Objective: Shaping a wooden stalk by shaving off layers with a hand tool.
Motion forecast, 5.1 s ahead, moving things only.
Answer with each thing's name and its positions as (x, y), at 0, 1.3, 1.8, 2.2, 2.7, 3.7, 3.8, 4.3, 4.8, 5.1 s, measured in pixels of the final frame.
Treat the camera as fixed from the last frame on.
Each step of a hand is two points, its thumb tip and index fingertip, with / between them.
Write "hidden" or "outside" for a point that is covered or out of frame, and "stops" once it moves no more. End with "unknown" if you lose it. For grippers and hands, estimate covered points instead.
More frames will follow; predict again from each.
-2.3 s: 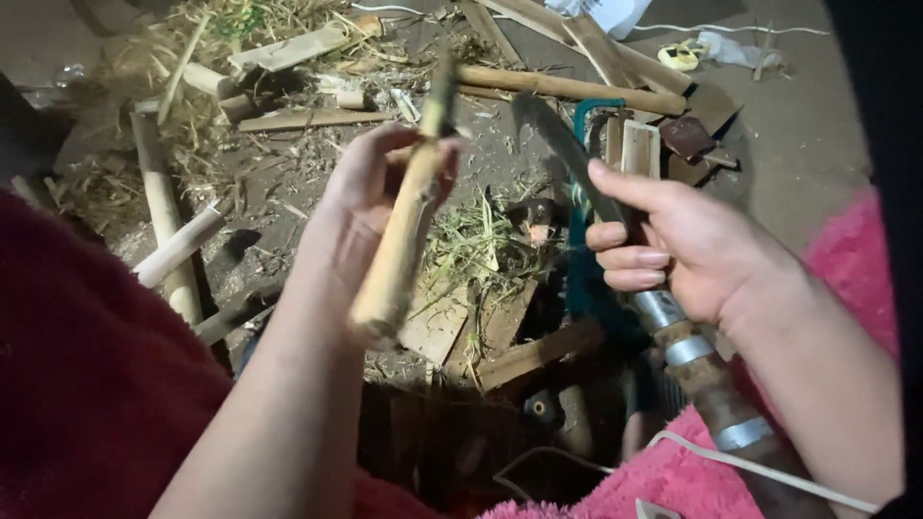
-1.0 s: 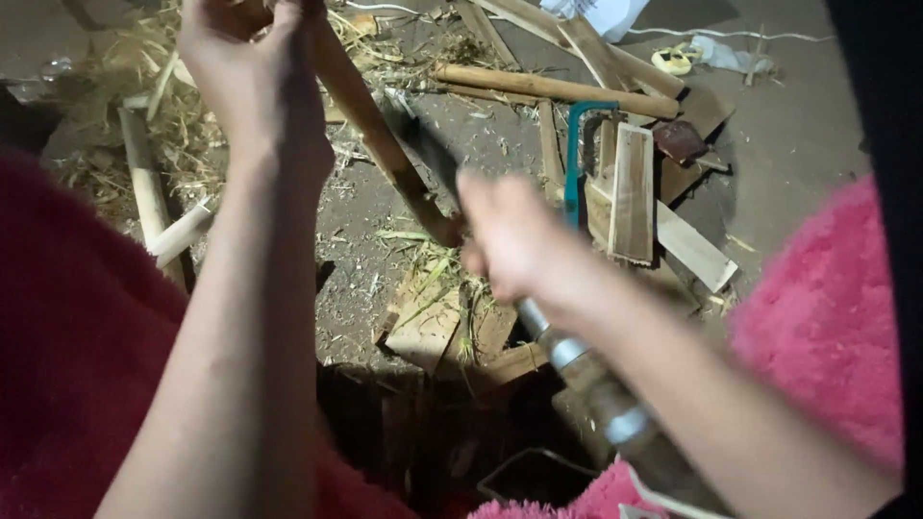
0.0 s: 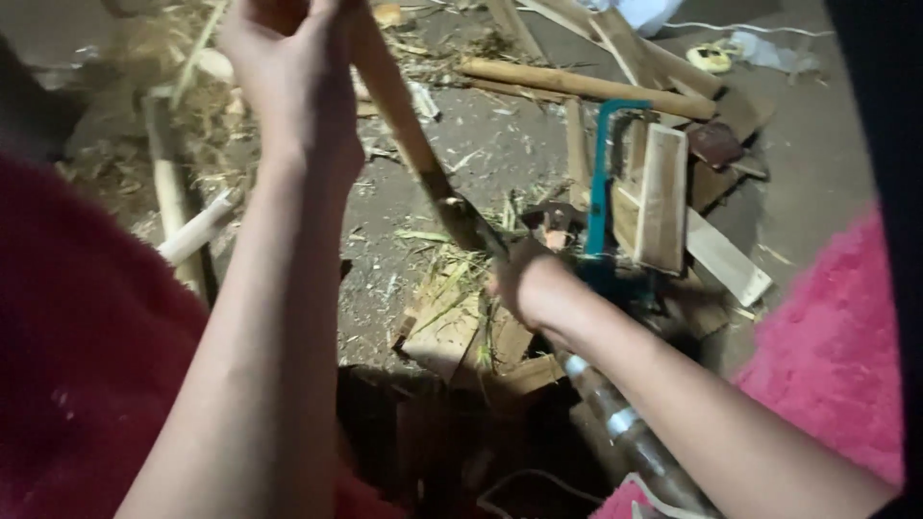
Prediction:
partly peeled wooden stick: (399, 118) (415, 117) (412, 117) (400, 121) (410, 122) (409, 109) (421, 114) (419, 111) (402, 100) (395, 110)
curved billhook knife with banded wooden handle: (557, 343) (564, 348) (555, 333) (549, 332) (553, 336) (552, 316) (556, 329) (555, 327) (556, 305) (554, 332)
left hand: outside outside outside (333, 3)/outside (362, 5)/outside (411, 18)/outside (423, 24)/outside (411, 19)/outside (372, 11)/outside (362, 32)/(346, 2)
right hand: (492, 257)/(503, 296) (503, 291)/(508, 304) (515, 268)/(510, 260) (497, 250)/(487, 276) (491, 274)/(491, 294) (494, 230)/(482, 246) (499, 252)/(491, 280) (517, 266)/(508, 271) (487, 208)/(471, 223) (501, 268)/(492, 283)

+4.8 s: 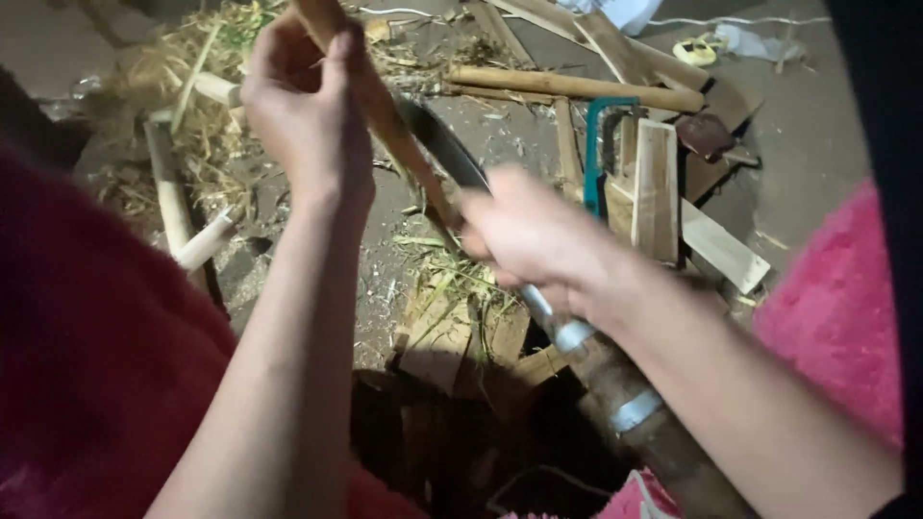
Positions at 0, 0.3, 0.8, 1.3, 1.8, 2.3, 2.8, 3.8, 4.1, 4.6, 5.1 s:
partly peeled wooden stick: (381, 115) (375, 125) (360, 144) (375, 125) (371, 139) (373, 147) (357, 142) (364, 163) (358, 165) (357, 163) (381, 149)
curved billhook knife with banded wooden handle: (538, 304) (542, 332) (534, 299) (537, 312) (545, 334) (544, 348) (516, 315) (542, 349) (539, 332) (543, 347) (550, 334)
left hand: (348, 34)/(335, 15) (340, 54)/(324, 27) (276, 71)/(290, 49) (320, 53)/(331, 30) (288, 45)/(328, 25) (284, 39)/(310, 33) (293, 60)/(244, 25) (300, 75)/(294, 59) (287, 87)/(277, 70) (295, 82)/(249, 52) (281, 42)/(278, 11)
right hand: (466, 214)/(453, 229) (488, 272)/(481, 288) (456, 215)/(450, 242) (457, 211)/(441, 234) (486, 270)/(486, 280) (479, 275)/(488, 300) (449, 238)/(430, 250) (469, 279)/(469, 303) (483, 272)/(478, 278) (467, 283)/(475, 317) (515, 264)/(545, 280)

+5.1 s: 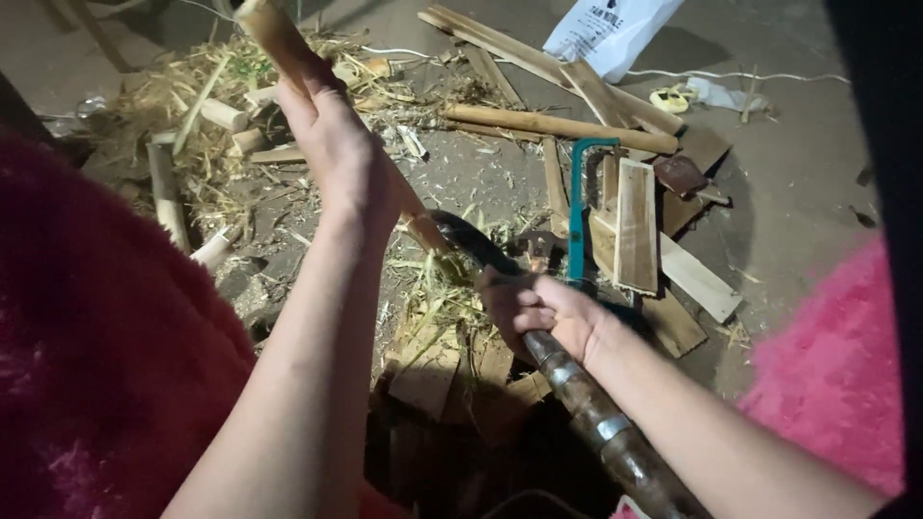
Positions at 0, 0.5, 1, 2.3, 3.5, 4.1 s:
partly peeled wooden stick: (378, 164) (380, 166) (390, 145) (391, 148) (387, 141) (390, 136)
curved billhook knife with banded wooden handle: (539, 346) (538, 366) (539, 320) (543, 343) (539, 324) (542, 327)
left hand: (286, 62)/(284, 33) (325, 64)/(341, 70) (382, 116)/(349, 101) (384, 104)/(364, 105) (382, 117)/(371, 92) (380, 84)/(351, 53)
right hand: (506, 277)/(535, 293) (471, 316)/(471, 336) (465, 238)/(460, 250) (498, 289)/(495, 288) (460, 228)/(459, 265) (450, 201)/(446, 253)

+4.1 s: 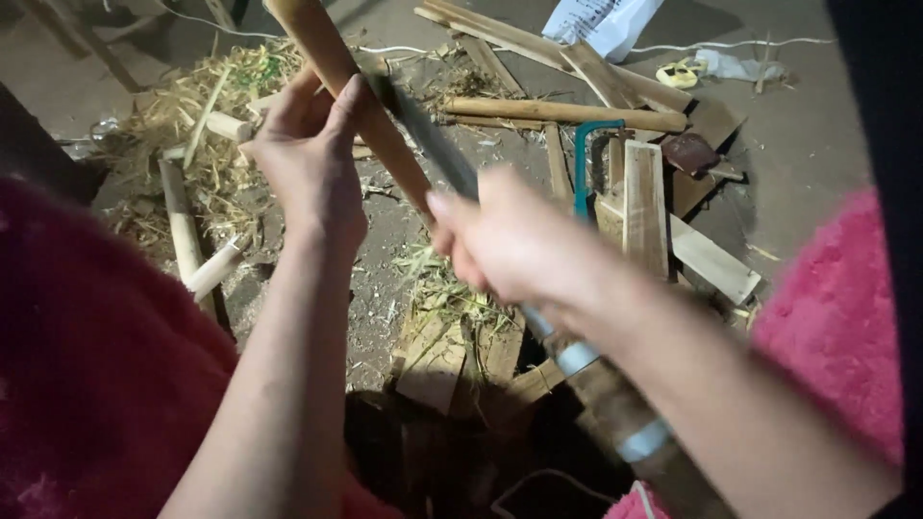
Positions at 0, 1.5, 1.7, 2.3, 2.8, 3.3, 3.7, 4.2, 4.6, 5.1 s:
partly peeled wooden stick: (381, 138) (350, 172) (353, 174) (325, 190) (360, 144) (363, 160) (384, 160) (374, 149) (393, 145) (417, 139)
curved billhook knife with banded wooden handle: (539, 320) (534, 348) (529, 355) (549, 357) (531, 332) (542, 340) (542, 345) (552, 342) (557, 353) (562, 332)
left hand: (367, 88)/(338, 59) (310, 111)/(275, 103) (302, 125)/(264, 107) (250, 143)/(241, 123) (314, 82)/(322, 69) (283, 72)/(308, 60) (311, 47)/(304, 12) (298, 6)/(321, 0) outside (408, 107)/(388, 71)
right hand: (442, 199)/(441, 251) (496, 296)/(484, 293) (476, 297)/(476, 293) (501, 304)/(496, 309) (427, 221)/(431, 272) (485, 279)/(470, 278) (453, 245)/(464, 256) (476, 271)/(476, 283) (475, 276)/(487, 316) (514, 269)/(494, 276)

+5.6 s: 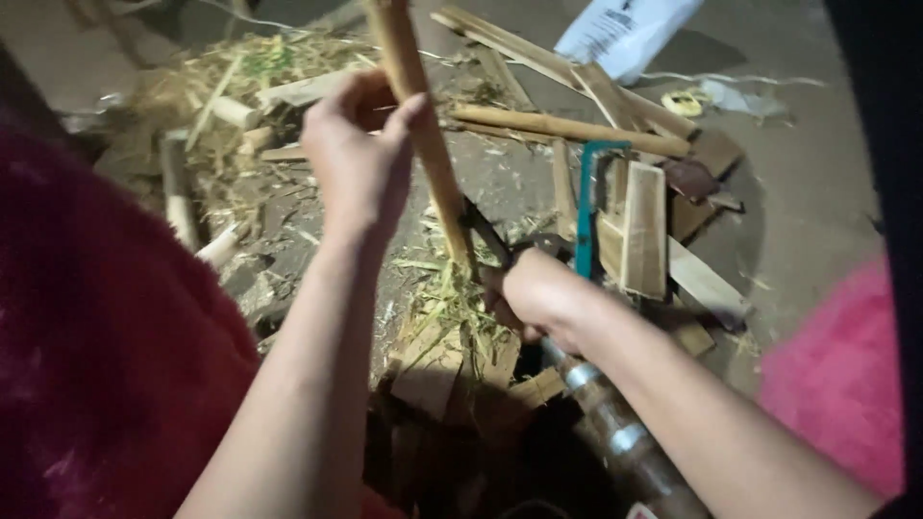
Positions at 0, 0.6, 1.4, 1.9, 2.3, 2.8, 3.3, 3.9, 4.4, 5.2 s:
partly peeled wooden stick: (428, 147) (431, 136) (441, 143) (438, 141) (414, 141) (406, 138) (400, 147) (393, 155) (397, 155) (340, 175)
curved billhook knife with banded wooden handle: (555, 350) (561, 335) (589, 278) (559, 338) (556, 334) (569, 323) (546, 351) (533, 337) (533, 336) (547, 366)
left hand: (422, 103)/(408, 77) (429, 108)/(408, 74) (433, 107)/(416, 72) (432, 106)/(418, 76) (403, 107)/(388, 79) (413, 83)/(370, 94) (395, 77)/(358, 92) (370, 75)/(332, 85) (376, 77)/(339, 92) (295, 136)/(260, 126)
right hand: (499, 283)/(496, 313) (528, 200)/(499, 296) (501, 185)/(500, 219) (496, 270)/(500, 280) (508, 262)/(511, 264) (493, 232)/(496, 263) (497, 280)/(487, 299) (476, 265)/(464, 275) (462, 254)/(452, 286) (491, 302)/(489, 326)

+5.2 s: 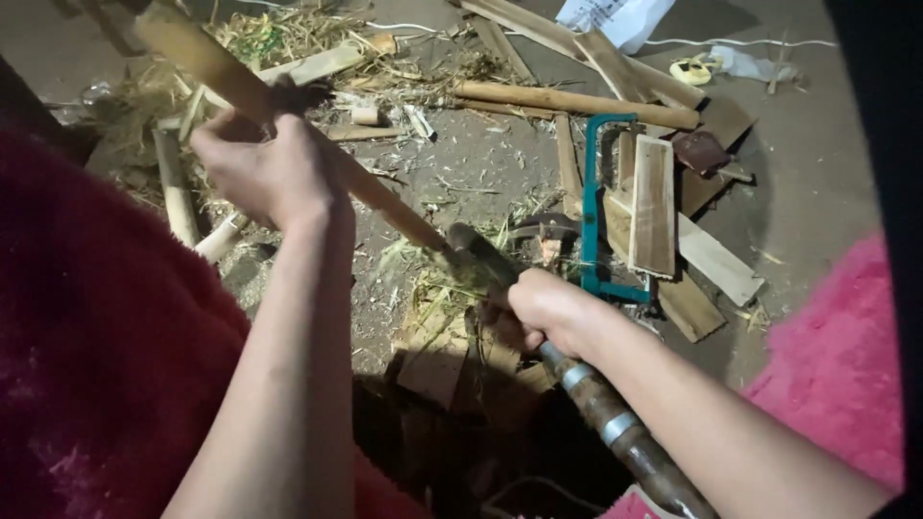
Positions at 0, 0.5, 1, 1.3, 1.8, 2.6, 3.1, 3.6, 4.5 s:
partly peeled wooden stick: (332, 161) (316, 132) (357, 155) (364, 168) (371, 147) (357, 138) (536, 128) (603, 145) (576, 176)
curved billhook knife with banded wooden handle: (551, 355) (589, 369) (591, 351) (577, 347) (572, 328) (569, 273) (573, 250) (595, 249) (605, 253)
short brown wooden slat: (531, 382) (531, 382) (531, 382) (510, 383) (516, 364) (534, 332) stops
pale flat wooden block: (431, 365) (431, 365) (431, 365) (431, 365) (425, 345) (432, 337) stops
brown flat wooden board: (493, 359) (493, 359) (493, 359) (486, 349) (480, 338) (486, 327) stops
left hand: (282, 122)/(245, 112) (240, 42)/(227, 8) (300, 41)/(312, 29) (302, 21)/(316, 15) outside/(320, 2) outside/(349, 13) (456, 59)/(464, 37) (461, 212)/(456, 229) (296, 202)/(304, 182)
right hand: (492, 290)/(490, 315) (515, 288)/(508, 322) (528, 273)/(515, 308) (513, 286)/(512, 294) (519, 252)/(521, 276) (510, 190)/(478, 191) (511, 143)/(507, 157) (552, 131)/(544, 159) (593, 145)/(595, 162)

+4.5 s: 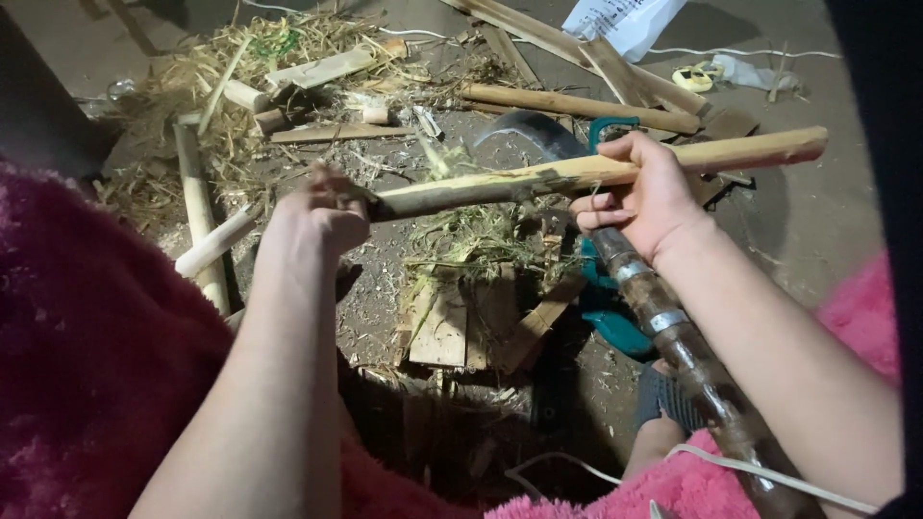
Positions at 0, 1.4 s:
partly peeled wooden stick: (584, 173) (609, 178)
left hand: (308, 194)/(316, 174) (482, 239)/(468, 260)
right hand: (602, 142)/(603, 159) (581, 153)/(582, 173)

